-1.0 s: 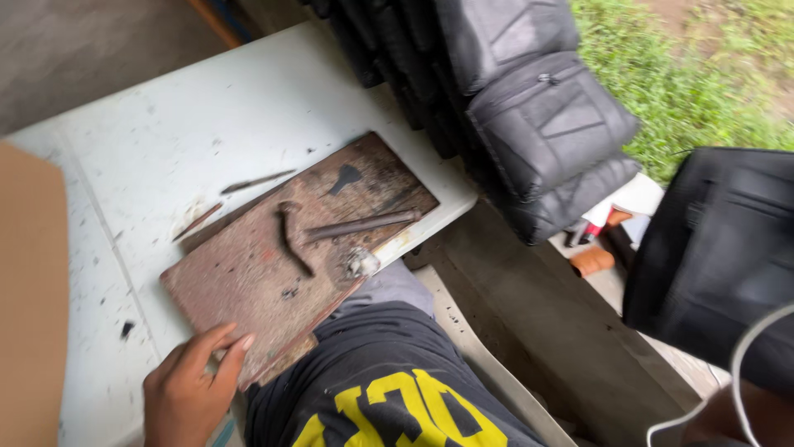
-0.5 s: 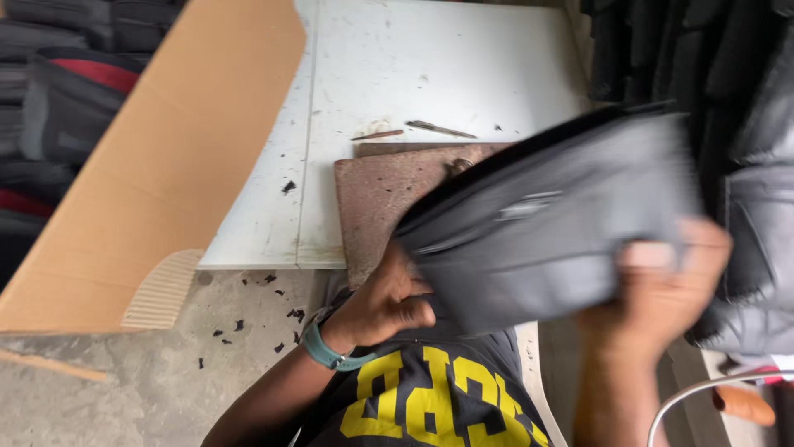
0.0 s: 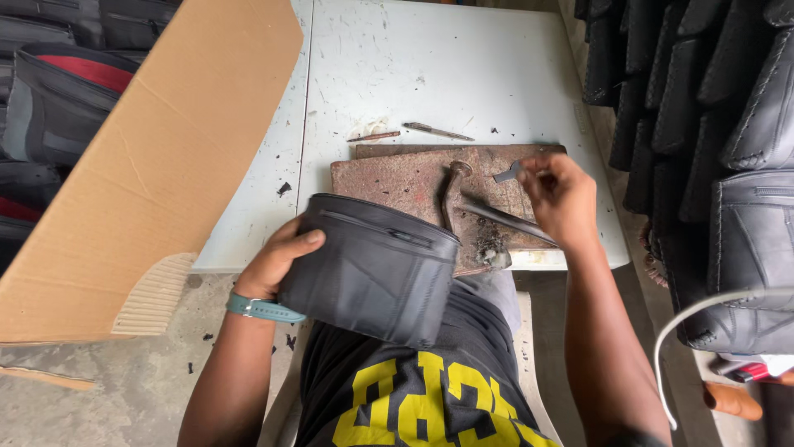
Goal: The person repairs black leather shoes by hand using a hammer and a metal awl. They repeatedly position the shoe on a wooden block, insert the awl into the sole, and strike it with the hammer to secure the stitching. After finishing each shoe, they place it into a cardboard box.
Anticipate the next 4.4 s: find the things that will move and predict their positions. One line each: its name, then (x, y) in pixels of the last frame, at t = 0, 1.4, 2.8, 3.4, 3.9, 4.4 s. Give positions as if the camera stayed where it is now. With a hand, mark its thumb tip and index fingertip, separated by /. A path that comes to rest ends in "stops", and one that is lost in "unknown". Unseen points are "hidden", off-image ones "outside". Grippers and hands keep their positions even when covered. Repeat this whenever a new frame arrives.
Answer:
black leather zippered pouch: (372, 269) (399, 154) (402, 158) (327, 153) (329, 147) (433, 168)
small black leather tab: (509, 171) (480, 177) (382, 193) (288, 179) (297, 166) (397, 186)
thin reddish metal awl: (375, 135) hidden hidden hidden (397, 81) (525, 119)
left hand: (321, 235)/(339, 215) (374, 171)/(371, 140) (380, 200)/(381, 194) (287, 176)/(288, 171) (296, 160)/(298, 150) (400, 180)/(398, 175)
right hand: (520, 173)/(527, 165) (502, 180)/(503, 168) (398, 204)/(414, 196) (372, 129)/(375, 109) (383, 84)/(384, 76) (512, 130)/(520, 113)

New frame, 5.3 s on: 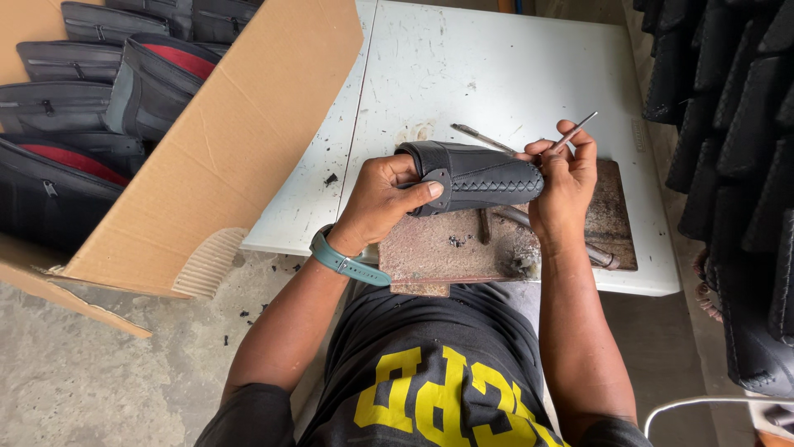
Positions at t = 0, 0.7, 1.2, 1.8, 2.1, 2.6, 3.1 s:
black leather zippered pouch: (471, 176) (467, 169) (472, 169) (474, 171) (480, 175) (473, 172) (449, 144)
small black leather tab: (438, 189) (430, 178) (435, 181) (441, 184) (448, 188) (443, 183) (442, 171)
thin reddish metal awl: (568, 135) (557, 119) (560, 120) (565, 122) (603, 131) (546, 176) (483, 184)
left hand: (438, 190)/(441, 177) (431, 172)/(430, 164) (437, 177)/(440, 167) (442, 180)/(452, 164) (450, 184)/(457, 167) (449, 175)/(455, 159) (446, 172)/(447, 163)
right hand: (549, 154)/(562, 126) (540, 136)/(553, 109) (543, 137)/(556, 110) (546, 141)/(560, 114) (592, 150)/(618, 108) (542, 184)/(541, 161) (477, 191)/(476, 174)

